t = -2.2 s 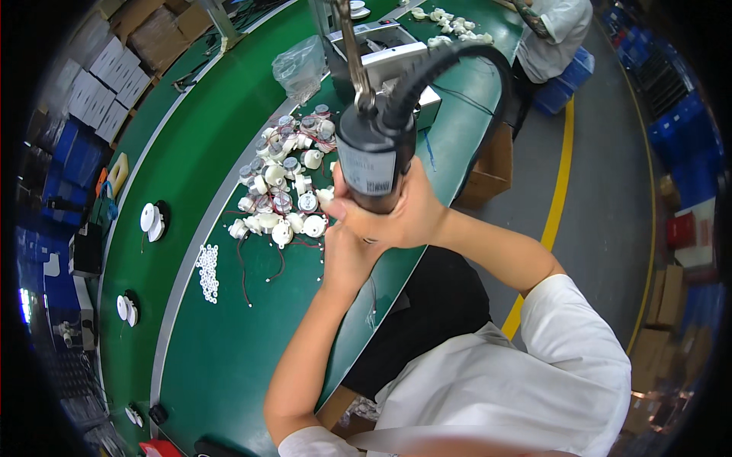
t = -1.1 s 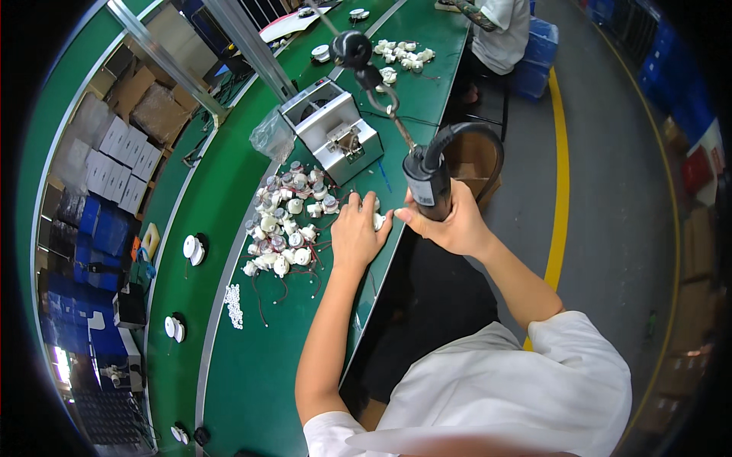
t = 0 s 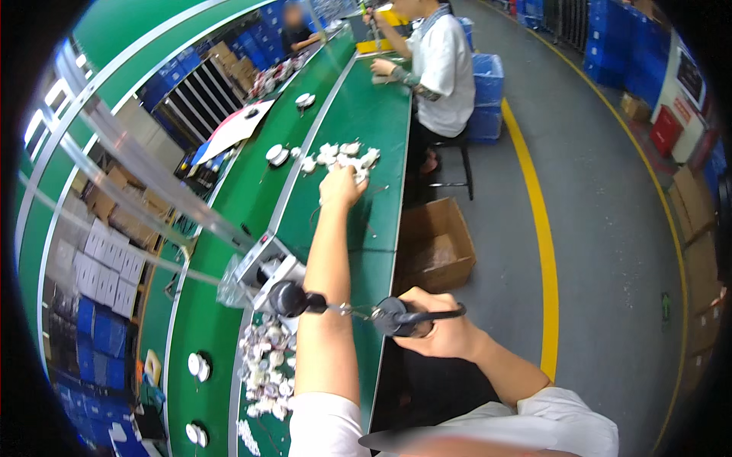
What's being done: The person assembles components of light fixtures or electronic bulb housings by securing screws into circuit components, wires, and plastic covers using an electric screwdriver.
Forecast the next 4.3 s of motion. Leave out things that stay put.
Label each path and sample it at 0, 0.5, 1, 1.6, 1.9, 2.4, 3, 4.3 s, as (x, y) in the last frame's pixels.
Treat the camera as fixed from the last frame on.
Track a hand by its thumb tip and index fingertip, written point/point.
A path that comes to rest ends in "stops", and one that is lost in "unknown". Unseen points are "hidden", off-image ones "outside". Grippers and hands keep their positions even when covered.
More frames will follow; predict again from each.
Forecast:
black electric screwdriver: (400, 318) (349, 331) (230, 330) (227, 308) stops
bunch of white wired motor housings: (355, 173) (331, 203) stops
white wired motor housing: hidden hidden (296, 434) (292, 439) (299, 436) (313, 441) stops
white wired motor housing: hidden hidden hidden (300, 415) (327, 417) (339, 435) stops
white wired motor housing: hidden hidden (282, 398) (282, 398) (282, 398) (282, 398) (340, 393) (321, 427)
white wired motor housing: hidden hidden hidden hidden hidden hidden (293, 395) (332, 408)
left hand: (364, 186)/(350, 171) (295, 335)/(284, 316) (318, 428)/(298, 421) (314, 421)/(298, 409) (319, 415)/(305, 405) (306, 402)/(300, 394) (301, 408)/(284, 393) (332, 449)/(286, 414)
right hand: (393, 338)/(396, 311) (348, 348)/(347, 319) (302, 374)/(294, 356) (323, 403)/(308, 396) (345, 409)/(339, 396) (320, 371)/(306, 360) (353, 384)/(346, 372) (323, 374)/(306, 361)

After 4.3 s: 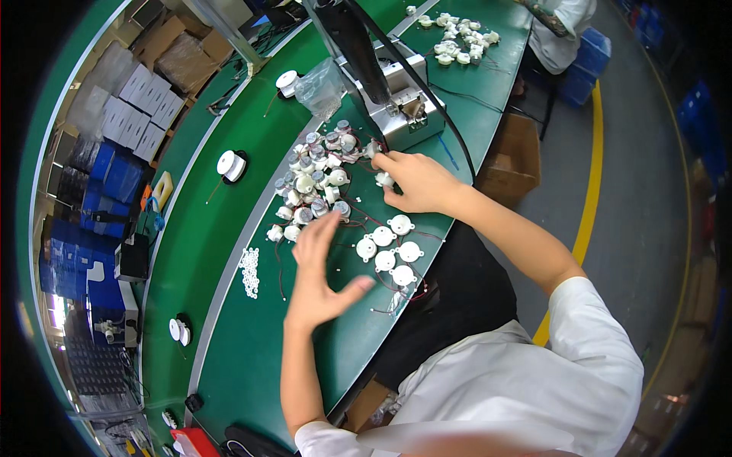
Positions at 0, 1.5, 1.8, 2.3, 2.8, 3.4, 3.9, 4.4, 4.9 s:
black electric screwdriver: (357, 48) (357, 48) (357, 48) (357, 48) (357, 48) (357, 48) (357, 48) (357, 48) (340, 40)
white wired motor housing: (383, 235) (383, 235) (383, 235) (383, 235) (383, 235) (392, 194) (399, 189) (401, 180) (401, 180)
white wired motor housing: (384, 179) (425, 216) stops
white wired motor housing: (341, 209) (335, 266) (345, 252) (361, 242) (368, 223) (375, 196) hidden hidden hidden
white wired motor housing: hidden (355, 203) (374, 182) (390, 159) (420, 173) (429, 184) (436, 188) stops
left hand: (371, 280)/(338, 215) (347, 271)/(334, 235) (354, 266)/(338, 221) (422, 283)/(367, 224) (426, 251)/(385, 205) (428, 237)/(402, 182) (440, 252)/(399, 183) (458, 256)/(445, 190) (452, 255)/(445, 188)
right hand: (390, 191)/(379, 169) (362, 216)/(346, 198) (375, 186)/(375, 172) (396, 166)/(403, 151) (419, 185)/(419, 168) (431, 188)/(428, 175) (433, 197)/(432, 179) (446, 114)/(428, 101) (318, 78)/(334, 39)

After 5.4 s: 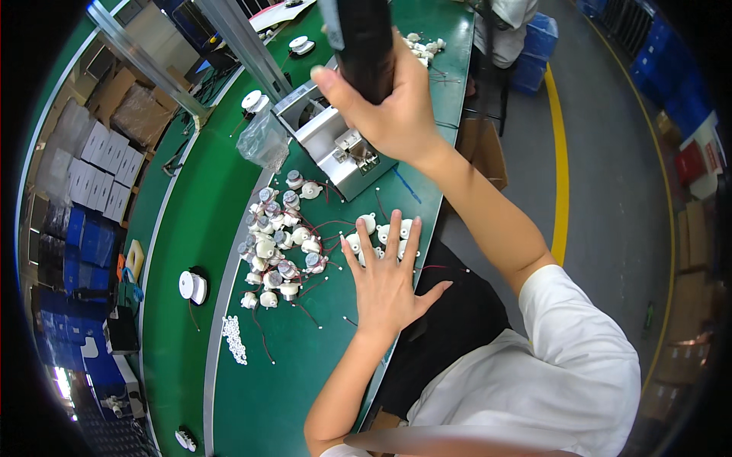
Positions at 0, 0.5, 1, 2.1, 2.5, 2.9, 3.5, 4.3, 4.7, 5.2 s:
black electric screwdriver: (364, 46) (346, 55) (392, 125) (379, 100) (342, 75) (363, 148) (350, 172) (358, 58) (343, 88) (326, 133)
left hand: (445, 284)/(420, 221) (439, 285)/(412, 219) (431, 285)/(411, 222) (435, 284)/(413, 223) (433, 286)/(416, 222) (433, 285)/(413, 228) (431, 286)/(411, 234) (424, 286)/(411, 222) (423, 278)/(382, 213) (420, 270)/(368, 213)
right hand: (317, 92)/(343, 62) (314, 95)/(331, 72) (355, 174)/(364, 131) (342, 146)/(341, 112) (315, 119)/(329, 92) (334, 198)/(326, 142) (328, 222)/(334, 200) (308, 98)/(326, 84) (312, 136)/(323, 102) (303, 180)/(307, 144)

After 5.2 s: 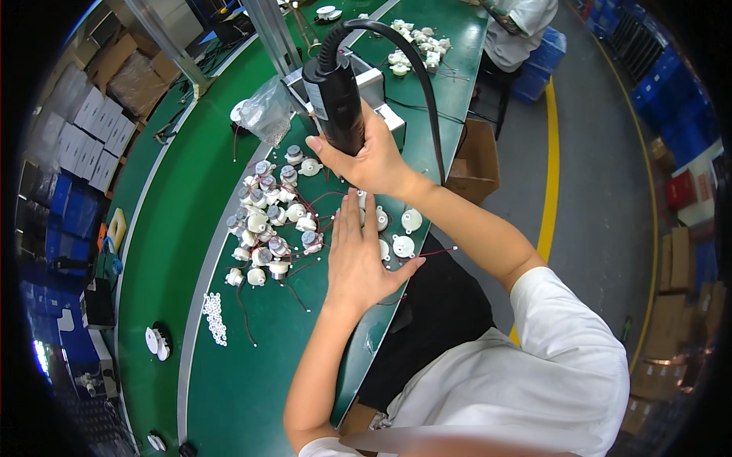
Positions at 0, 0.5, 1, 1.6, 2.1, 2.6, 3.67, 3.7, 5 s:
black electric screwdriver: (336, 109) (344, 103) (321, 109) (355, 40) (358, 38) (343, 40) (341, 111) (330, 119) (363, 72)
left hand: (414, 259)/(367, 196) (410, 259)/(368, 193) (411, 257)/(368, 193) (411, 282)/(361, 217) (406, 274)/(361, 218) (405, 270)/(358, 218) (401, 266)/(358, 218) stops
right hand: (308, 152)/(316, 116) (313, 141)/(318, 110) (302, 153)/(319, 143) (318, 78)/(337, 51) (326, 73)/(346, 50) (318, 81)/(322, 49) (313, 148)/(315, 105) (307, 162)/(306, 117) (315, 126)/(329, 101)

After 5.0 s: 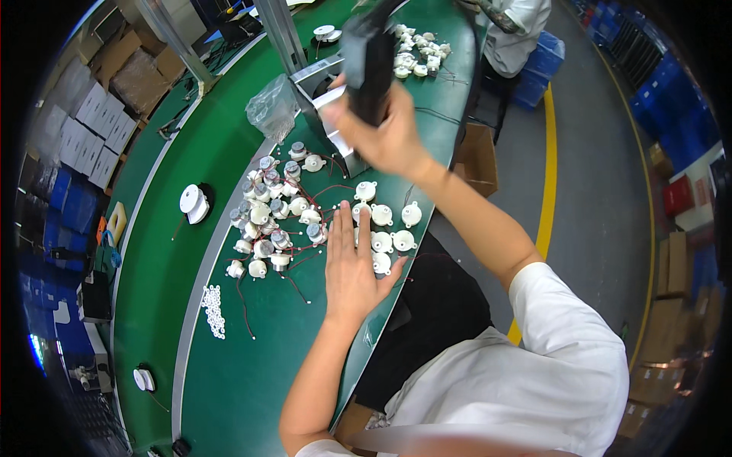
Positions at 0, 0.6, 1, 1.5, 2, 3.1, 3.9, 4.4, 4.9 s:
black electric screwdriver: (368, 71) (358, 120) (339, 162) (327, 177) (394, 48) (387, 141) (389, 176) (383, 38) (386, 115)
white wired motor housing: (380, 263) (380, 263) (380, 263) (380, 263) (380, 263) (380, 263) (383, 258) (372, 250) (374, 250)
left hand: (397, 259)/(364, 211) (397, 277)/(367, 230) (401, 279)/(366, 236) (401, 278)/(368, 236) (398, 270)/(368, 222) (398, 272)/(385, 242) (399, 252)/(388, 243) (390, 266)/(362, 233) (380, 264)/(369, 243)
right hand: (322, 120)/(336, 98) (323, 166)/(324, 111) (311, 212)/(311, 167) (306, 232)/(294, 170) (342, 84)/(357, 62) (351, 195)/(347, 136) (359, 235)/(356, 198) (339, 66)/(360, 46) (342, 162)/(345, 119)

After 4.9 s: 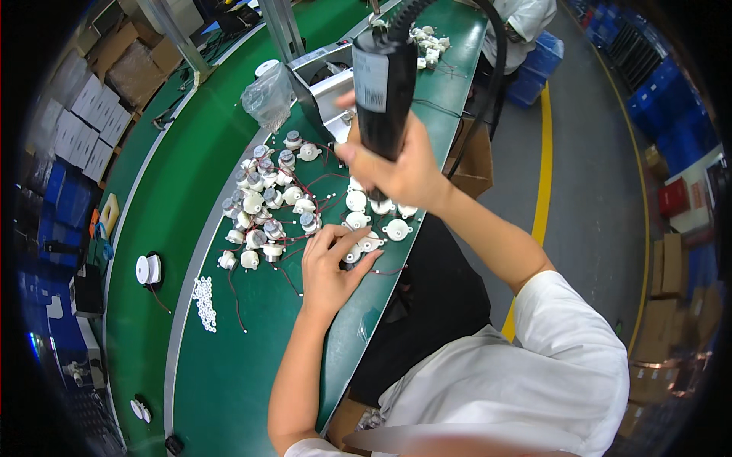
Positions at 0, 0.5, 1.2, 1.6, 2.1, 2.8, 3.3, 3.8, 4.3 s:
black electric screwdriver: (383, 101) (354, 163) (335, 165) (328, 155) (339, 112) (373, 149) (378, 157) (394, 146) (389, 152)
right hand: (337, 148)/(341, 105) (323, 220)/(316, 174) (319, 236)/(303, 160) (354, 145)/(309, 193) (362, 44)/(322, 172) (356, 203)/(314, 167) (355, 207)/(323, 176) (390, 194)/(334, 162) (379, 204)/(337, 177)

